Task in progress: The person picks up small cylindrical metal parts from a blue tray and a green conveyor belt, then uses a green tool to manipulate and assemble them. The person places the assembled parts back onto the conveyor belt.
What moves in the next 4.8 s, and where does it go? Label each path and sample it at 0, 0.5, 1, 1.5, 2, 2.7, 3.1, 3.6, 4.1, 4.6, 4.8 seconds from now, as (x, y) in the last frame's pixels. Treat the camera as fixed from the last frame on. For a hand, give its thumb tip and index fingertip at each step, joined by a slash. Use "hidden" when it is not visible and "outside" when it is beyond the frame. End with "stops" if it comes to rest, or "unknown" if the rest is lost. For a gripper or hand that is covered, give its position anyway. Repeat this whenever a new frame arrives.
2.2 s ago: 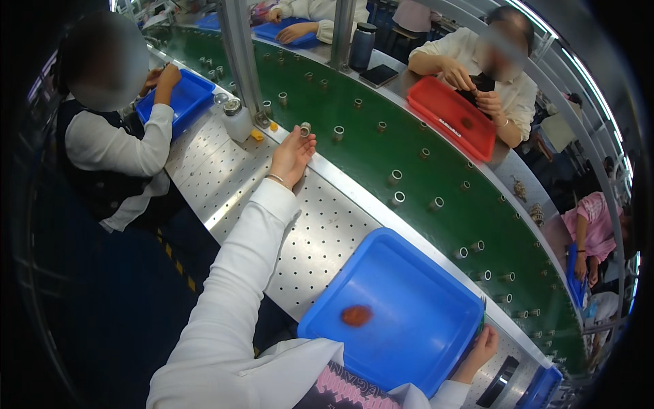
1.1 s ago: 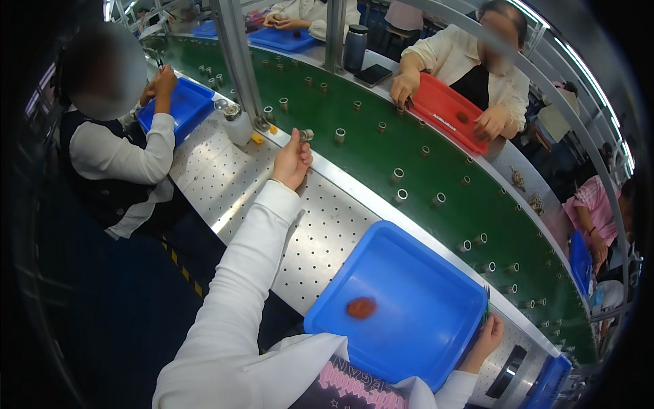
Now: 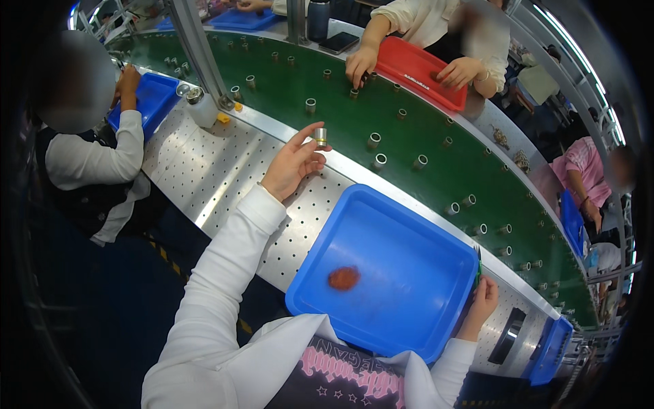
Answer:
cylindrical metal part: (320, 136) (343, 159) (425, 243) (439, 211) (427, 193) hidden hidden hidden hidden (445, 204) (445, 204)
cylindrical metal part: (379, 162) (379, 162) (379, 162) (379, 162) (379, 162) (401, 174) (397, 178) (396, 178) (403, 177) (418, 185) (418, 185)
left hand: (314, 142)/(321, 126) (336, 164)/(344, 142) (413, 247)/(435, 214) (406, 219)/(416, 200) (395, 230)/(405, 214) (386, 173)/(393, 170) (392, 185)/(392, 159) (390, 190)/(390, 155) (389, 188)/(393, 167) (388, 215)/(393, 202) (387, 211)/(392, 200)
right hand: (484, 279)/(480, 278) (485, 280)/(483, 276) (448, 255)/(448, 243) (444, 216)/(440, 214) (431, 190)/(431, 188) (414, 175)/(411, 173) (407, 185)/(405, 181) (404, 184)/(402, 180) (411, 183)/(412, 176) (476, 271)/(482, 263) (475, 274)/(482, 265)

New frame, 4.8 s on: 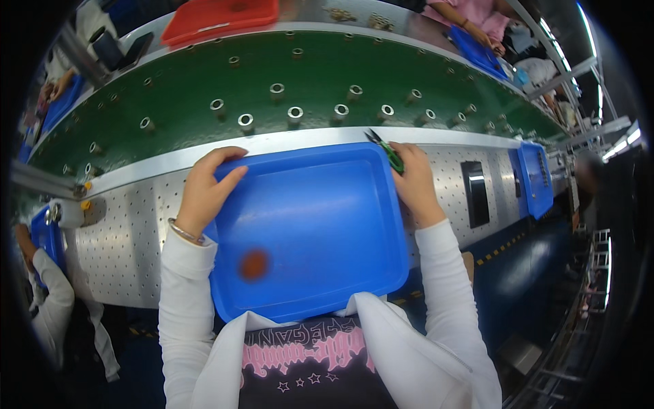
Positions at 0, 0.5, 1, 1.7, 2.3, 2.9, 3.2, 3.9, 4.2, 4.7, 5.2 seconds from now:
bunch of cylindrical metal parts: hidden hidden (509, 125) (500, 107) (444, 96) (366, 87) (327, 87) (195, 99) (150, 218) hidden hidden
cylindrical metal part: (146, 124) (146, 124) (146, 124) (146, 124) (146, 124) (146, 124) (146, 124) (146, 124) (146, 124) (173, 112) (159, 205)
left hand: (242, 170)/(242, 155) (236, 172)/(237, 157) (225, 180)/(226, 166) (219, 186)/(217, 169) (242, 183)/(242, 162) (233, 111)/(230, 92) (290, 106)/(284, 88) (199, 125)/(185, 104) (159, 232)/(143, 207) (176, 218)/(165, 193) (158, 224)/(142, 199)
right hand: (392, 160)/(394, 146) (450, 146)/(450, 140) (505, 125)/(510, 120) (498, 109)/(499, 105) (436, 107)/(432, 90) (366, 103)/(355, 80) (327, 105)/(317, 84) (200, 124)/(192, 95) (160, 230)/(149, 207) (174, 118)/(176, 110) (164, 204)/(163, 196)

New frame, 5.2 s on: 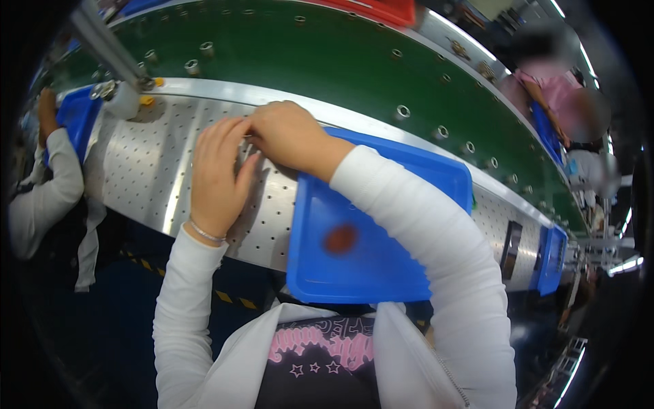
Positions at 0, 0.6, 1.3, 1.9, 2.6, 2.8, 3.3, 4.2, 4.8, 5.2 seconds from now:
green thread snips: (474, 202) (480, 195) (504, 229) (446, 242) (452, 241) (450, 243) (460, 253) (475, 258) (460, 244) (465, 256)
cylindrical metal part: (248, 137) (260, 137) (262, 123) (442, 262) (437, 245) (439, 247) (449, 253) (434, 243) (429, 245) (428, 254)
left hand: (249, 156)/(250, 121) (327, 202)/(344, 165) (247, 129)/(243, 121) (422, 244)/(416, 223) (404, 235)/(404, 220) (413, 242)/(409, 218) (429, 258)/(426, 221) (426, 254)/(423, 219) (420, 241)/(417, 215) (413, 242)/(422, 235)
right hand: (255, 138)/(257, 130) (473, 193)/(478, 178) (500, 222)/(490, 220) (440, 256)/(433, 250) (440, 249)/(435, 243) (441, 251)/(435, 245) (449, 249)/(439, 245) (439, 254)/(442, 247) (432, 246)/(431, 236) (433, 256)/(434, 246)

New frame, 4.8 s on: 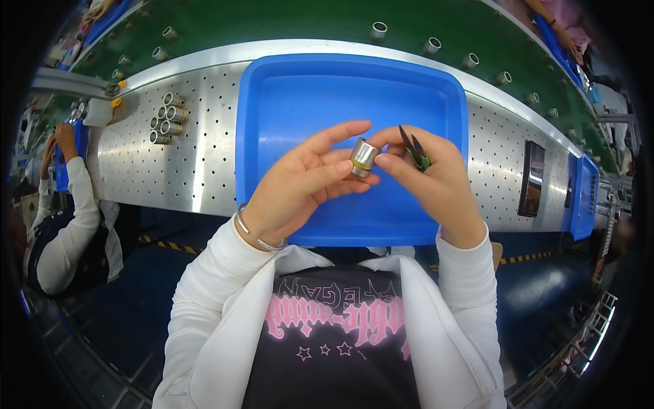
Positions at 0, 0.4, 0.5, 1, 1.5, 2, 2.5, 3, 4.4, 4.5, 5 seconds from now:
green thread snips: (416, 152) (423, 168) (429, 162) (412, 156) (446, 146) (448, 148) (411, 142) (419, 136) (430, 149) (430, 150) (421, 156)
cylindrical metal part: (364, 157) (361, 169) (362, 161) (363, 167) (343, 141) (334, 135) (358, 163) (371, 146) (354, 140) (358, 142) (357, 147)
left hand: (349, 154)/(361, 126) (340, 155)/(369, 150) (344, 160)/(362, 137) (352, 183)/(358, 129) (338, 154)/(344, 116) (340, 158)/(339, 112) (357, 193)/(363, 141) (354, 196)/(360, 192) (350, 153)/(354, 117) (351, 156)/(355, 119) (352, 165)/(356, 126)
right hand: (381, 161)/(378, 147) (381, 174)/(376, 160) (385, 168)/(381, 149) (379, 162)/(374, 151) (398, 147)/(407, 143) (399, 146)/(412, 142) (368, 155)/(373, 154) (381, 143)/(388, 144) (385, 145)/(397, 145) (384, 147)/(397, 147) (375, 154)/(387, 152)

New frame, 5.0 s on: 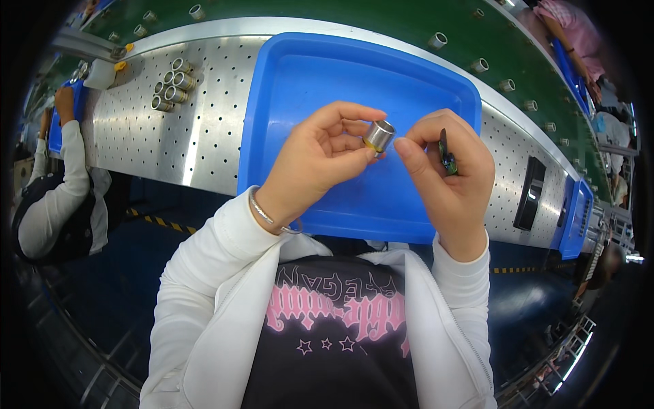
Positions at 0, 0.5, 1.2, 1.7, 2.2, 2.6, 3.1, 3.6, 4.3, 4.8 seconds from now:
green thread snips: (447, 155) (452, 150) (447, 135) (416, 146) (413, 147) (412, 143) (424, 144) (433, 136) (434, 159) (452, 146)
cylindrical metal part: (378, 137) (381, 134) (380, 137) (369, 117) (372, 120) (370, 117) (370, 121) (371, 122) (374, 133) (374, 131)
left hand: (371, 154)/(379, 116) (373, 151)/(383, 116) (372, 150)/(382, 117) (361, 128)/(364, 94) (367, 136)/(368, 99) (362, 128)/(366, 97) (364, 129)/(368, 98) (358, 123)/(369, 99) (362, 149)/(381, 111) (365, 145)/(380, 109)
right hand: (400, 146)/(413, 146) (407, 144)/(418, 140) (404, 127)/(416, 112) (396, 149)/(402, 134) (396, 147)/(401, 137) (381, 150)/(394, 133) (398, 136)/(405, 128) (402, 128)/(407, 120) (405, 148)/(411, 135) (421, 136)/(435, 118)

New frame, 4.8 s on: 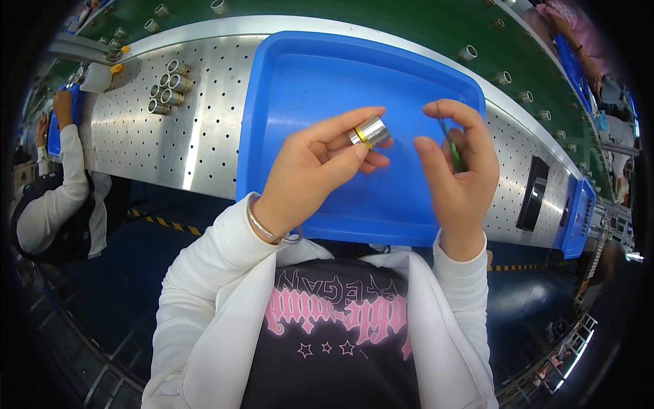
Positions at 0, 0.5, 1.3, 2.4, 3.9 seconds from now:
green thread snips: (452, 147) (411, 152) (417, 152) (436, 30) (427, 149)
cylindrical metal part: (370, 133) (365, 122) (367, 123) (420, 25) (433, 22)
left hand: (361, 147)/(377, 109) (367, 148)/(362, 95) (368, 148)/(364, 98) (253, 59)/(257, 38) (355, 154)/(374, 117)
right hand: (420, 138)/(434, 118) (392, 153)/(396, 139) (394, 151)/(400, 138) (421, 30)/(424, 30) (397, 143)/(391, 137)

